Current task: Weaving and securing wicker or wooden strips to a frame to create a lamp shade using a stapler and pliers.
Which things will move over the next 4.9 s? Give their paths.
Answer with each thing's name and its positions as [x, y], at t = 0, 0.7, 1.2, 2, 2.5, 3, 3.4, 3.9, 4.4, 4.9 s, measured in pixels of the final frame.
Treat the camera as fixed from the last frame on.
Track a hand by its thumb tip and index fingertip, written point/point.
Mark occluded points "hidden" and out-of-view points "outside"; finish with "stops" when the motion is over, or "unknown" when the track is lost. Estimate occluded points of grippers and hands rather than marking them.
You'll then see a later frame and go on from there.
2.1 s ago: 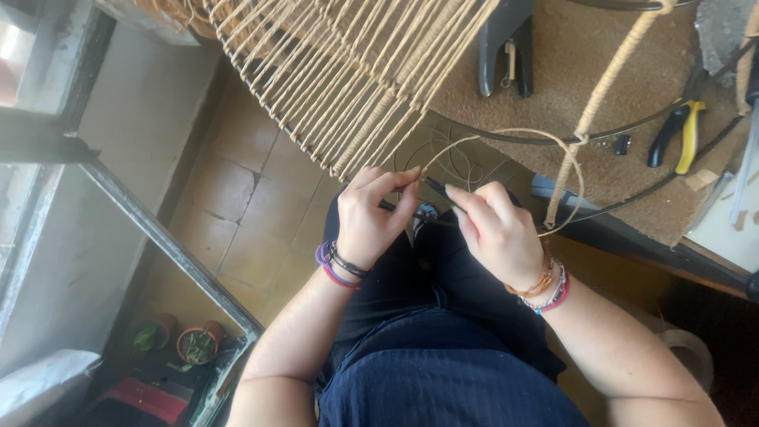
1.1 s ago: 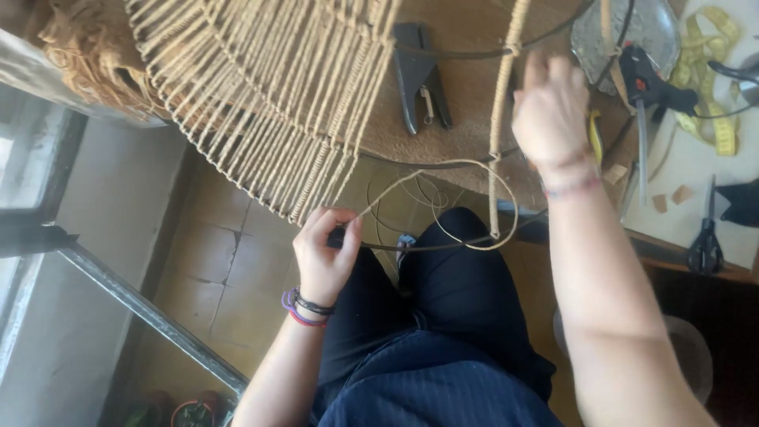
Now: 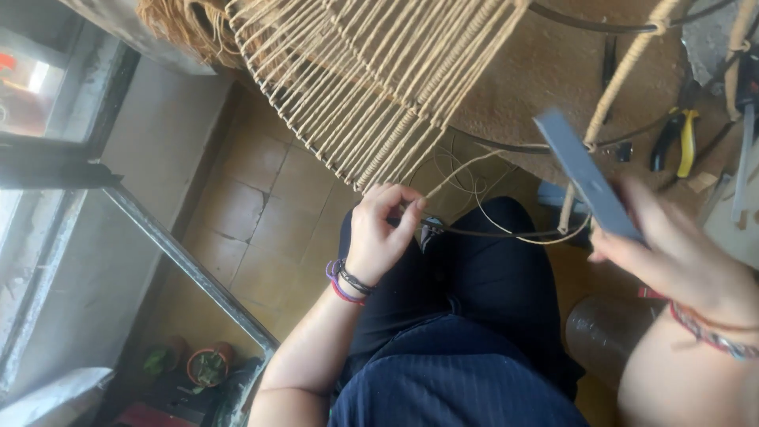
gray stapler: [587, 178] [468, 218] [468, 220] [463, 218] [464, 215] [511, 213] [527, 207] [538, 186] [503, 45] [510, 58]
loose tan wicker strand: [510, 148] [491, 140] [481, 135] [477, 132] [481, 136] [490, 143] [500, 145] [491, 153] [504, 150] [515, 144]
right hand: [601, 238]/[593, 210] [471, 240]/[471, 212] [469, 238]/[460, 213] [457, 237]/[462, 215] [467, 231]/[462, 199] [501, 238]/[504, 202] [509, 241]/[510, 204] [536, 229]/[531, 179] [488, 81]/[527, 33] [434, 229]/[434, 202]

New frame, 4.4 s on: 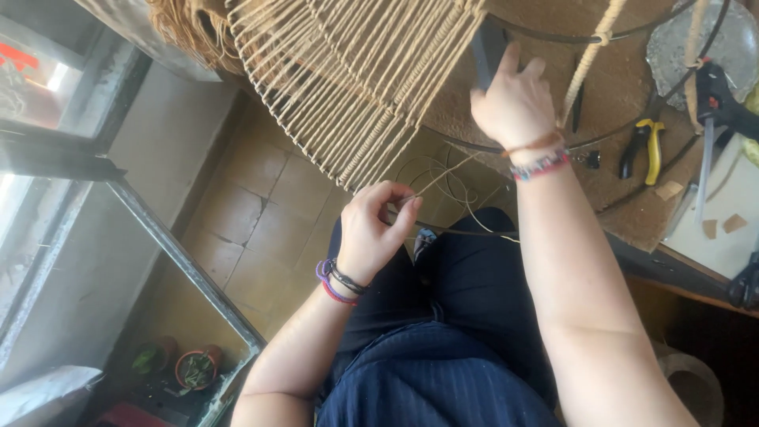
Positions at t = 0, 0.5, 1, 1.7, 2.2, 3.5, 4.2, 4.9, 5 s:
loose tan wicker strand: [489, 149] [499, 144] [497, 143] [496, 140] [495, 140] [505, 141] stops
right hand: [478, 90]/[514, 46] [424, 224]/[423, 199] [420, 236]/[424, 200] [422, 235]/[424, 199] [425, 235]/[425, 200] [433, 202]/[433, 200] [425, 195]/[425, 196] stops

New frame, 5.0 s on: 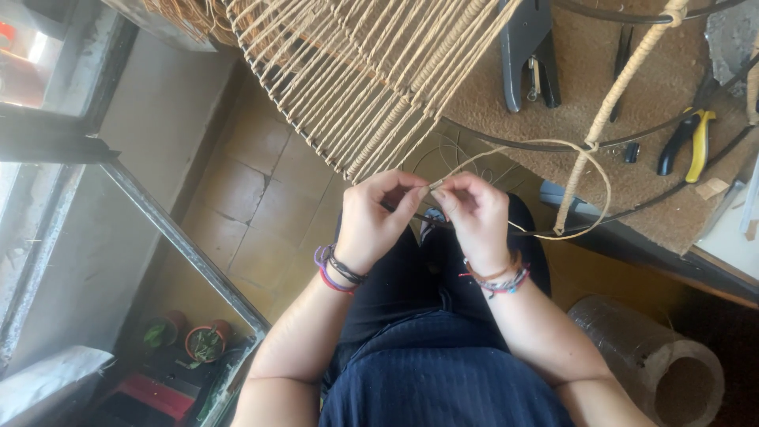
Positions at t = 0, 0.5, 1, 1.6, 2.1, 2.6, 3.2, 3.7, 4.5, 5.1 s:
black needle-nose pliers: [621, 63] [621, 63] [621, 63] [621, 63] [665, 91] [702, 114] [455, 208] [455, 209] [453, 203] [448, 199]
loose tan wicker strand: [533, 141] [530, 141] [527, 143] [524, 142] [525, 144] [518, 146] [524, 150] [528, 149] [524, 152] [520, 149]
right hand: [434, 192]/[439, 195] [436, 189]/[438, 191] [436, 193]/[437, 194] [475, 184]/[472, 180] [618, 75]/[638, 63] [694, 149]/[700, 127] [473, 232]/[465, 209] [472, 233]/[462, 211] [477, 230]/[462, 213] [477, 222]/[458, 208]

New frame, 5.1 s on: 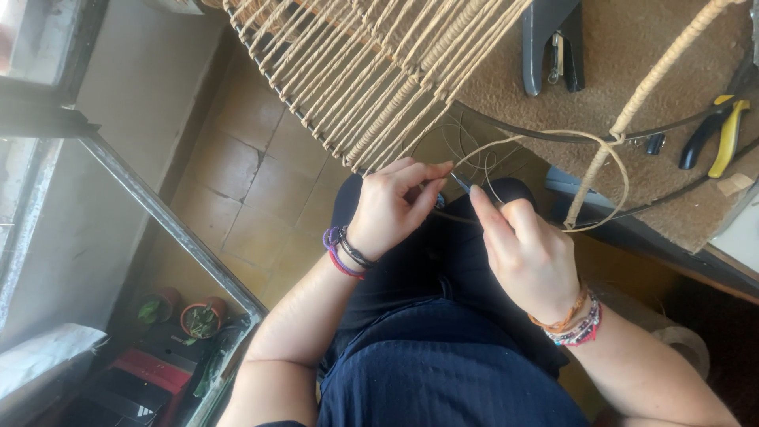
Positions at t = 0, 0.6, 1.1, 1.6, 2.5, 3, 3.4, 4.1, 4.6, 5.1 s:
black needle-nose pliers: [466, 187] [466, 180] [468, 180] [531, 136] [668, 39] stops
gray stapler: [551, 32] [551, 32] [551, 32] [551, 32] [543, 20] [551, 36] [592, 213] [510, 223] [477, 240] [477, 240]
loose tan wicker strand: [546, 132] [539, 129] [542, 124] [550, 126] [519, 132] [551, 126] [548, 133] [536, 127] [548, 123] [548, 123]
left hand: [441, 181]/[447, 171] [440, 178]/[447, 170] [440, 180]/[448, 165] [435, 170]/[439, 161] [427, 176]/[429, 171] [433, 180]/[434, 172] [430, 183]/[437, 183] [426, 201]/[431, 202] [427, 202]/[436, 206] [432, 205]/[435, 204]
right hand: [492, 210]/[473, 195] [490, 206]/[467, 187] [492, 203]/[473, 184] [587, 215]/[590, 194] [523, 69]/[559, 43] [536, 48]/[562, 75] [564, 273]/[553, 214] [490, 261]/[503, 225] [466, 261]/[472, 234] [470, 264]/[476, 233]

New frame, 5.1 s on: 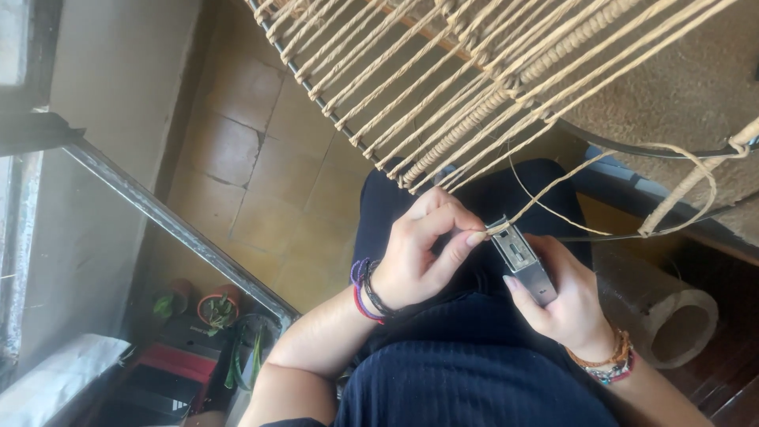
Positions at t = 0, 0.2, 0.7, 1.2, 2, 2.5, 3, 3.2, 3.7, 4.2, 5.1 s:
gray stapler: [522, 261] [523, 264] [525, 260] [522, 266] [562, 265] [562, 266] [592, 234] [591, 222] [570, 234] [683, 265] outside
loose tan wicker strand: [638, 146] [638, 147] [641, 147] [632, 147] [613, 147] [633, 148] [662, 159] [673, 174] [662, 182] [607, 165] [657, 137]
left hand: [479, 237]/[482, 234] [480, 238]/[485, 234] [481, 239]/[486, 236] [479, 236]/[482, 234] [485, 234]/[485, 216] [482, 218]/[479, 218] [484, 221]/[485, 213] [485, 219]/[485, 210] [481, 236]/[481, 230] [483, 228]/[479, 226] [496, 216]/[500, 207]
right hand: [508, 280]/[516, 246] [507, 281]/[519, 246] [505, 275]/[521, 256] [500, 292]/[510, 256] [522, 295]/[525, 259] [533, 302]/[536, 259] [570, 308]/[528, 211] [569, 296]/[519, 192] [554, 294]/[520, 208] [669, 331]/[629, 247] [555, 208]/[556, 195]

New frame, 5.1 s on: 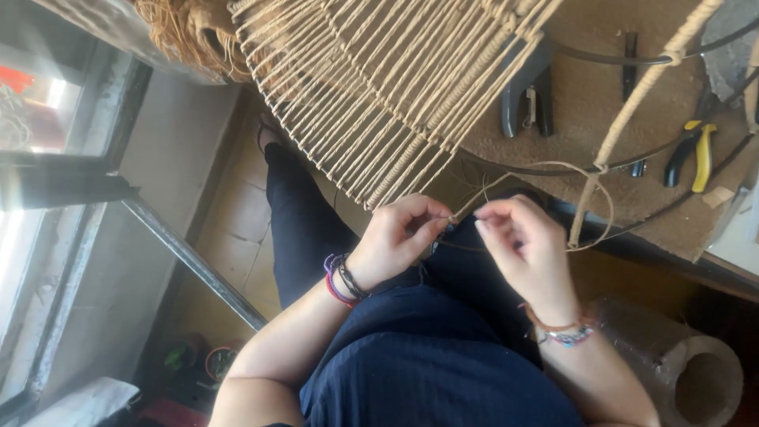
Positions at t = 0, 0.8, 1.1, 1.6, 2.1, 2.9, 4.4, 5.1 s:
loose tan wicker strand: [534, 166] [535, 172] [536, 170] [535, 170] [531, 170] [525, 179] [533, 175] [539, 175]
left hand: [444, 226]/[448, 222] [449, 231]/[451, 231] [447, 228]/[450, 230] [447, 230]/[442, 227] [440, 227]/[437, 222] [437, 249]/[442, 244] [459, 233]/[451, 230] [447, 222]/[443, 224]
right hand: [482, 217]/[482, 209] [465, 226]/[464, 225] [463, 224]/[456, 222] [463, 227]/[461, 232] [457, 226]/[454, 235] [454, 226]/[452, 237] [460, 218]/[458, 226] [461, 219]/[456, 227]

